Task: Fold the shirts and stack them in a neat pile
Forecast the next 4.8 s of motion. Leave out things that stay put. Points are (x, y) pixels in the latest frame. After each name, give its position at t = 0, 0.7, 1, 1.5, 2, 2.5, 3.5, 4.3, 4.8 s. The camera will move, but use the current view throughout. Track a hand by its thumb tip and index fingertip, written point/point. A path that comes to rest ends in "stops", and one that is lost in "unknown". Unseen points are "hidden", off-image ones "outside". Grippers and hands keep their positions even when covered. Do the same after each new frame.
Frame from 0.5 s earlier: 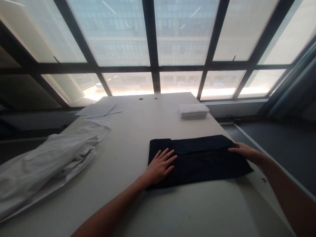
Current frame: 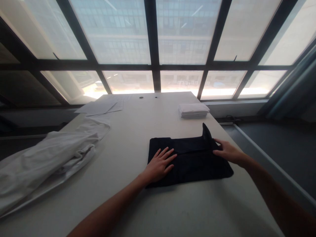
dark navy shirt: (190, 161) (183, 162) (181, 161) (181, 161) (181, 161) (176, 160) (186, 159) (196, 158) (196, 159)
right hand: (212, 150)/(210, 139) (188, 142)/(190, 135) (181, 150)/(183, 142) (188, 148)/(188, 140) (183, 153)/(181, 144) (179, 158)/(178, 147) (184, 149)/(178, 145) (197, 144)/(194, 141) (202, 149)/(203, 146)

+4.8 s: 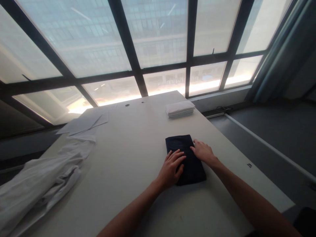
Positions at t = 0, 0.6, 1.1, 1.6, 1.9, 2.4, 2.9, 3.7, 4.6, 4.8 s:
dark navy shirt: (186, 159) (186, 161) (186, 161) (186, 161) (186, 161) (179, 156) (183, 157) (179, 108) stops
left hand: (183, 165)/(187, 158) (199, 195)/(202, 172) (178, 150)/(176, 140) (195, 168)/(189, 151) (195, 187)/(196, 165) (152, 161)/(152, 150) (173, 165)/(173, 161) (168, 116)/(164, 109) (162, 114)/(160, 112) (160, 126)/(157, 122)
right hand: (192, 147)/(193, 144) (177, 150)/(173, 141) (180, 142)/(177, 135) (182, 141)/(178, 135) (184, 141)/(180, 136) (197, 148)/(199, 142) (196, 150)/(196, 151) (193, 107)/(193, 103) (192, 109)/(192, 106) (187, 120)/(187, 116)

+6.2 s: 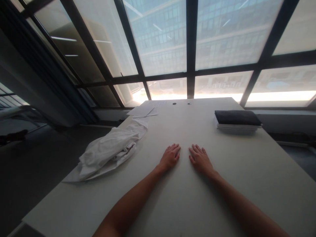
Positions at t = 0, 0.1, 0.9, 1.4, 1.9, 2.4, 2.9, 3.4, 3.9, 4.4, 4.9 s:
white shirt: (110, 149) (110, 149) (110, 149) (109, 148) (111, 144) (133, 148) (166, 152) (177, 165) (194, 167) (193, 168) (192, 164)
left hand: (179, 154)/(181, 147) (178, 154)/(181, 148) (158, 146)/(161, 142) (119, 152)/(113, 144) (112, 144)/(113, 141) (159, 144)/(163, 138) (197, 162)/(201, 154) (159, 149)/(160, 142) (164, 153)/(165, 146) (162, 152)/(163, 149) (161, 152)/(163, 150)

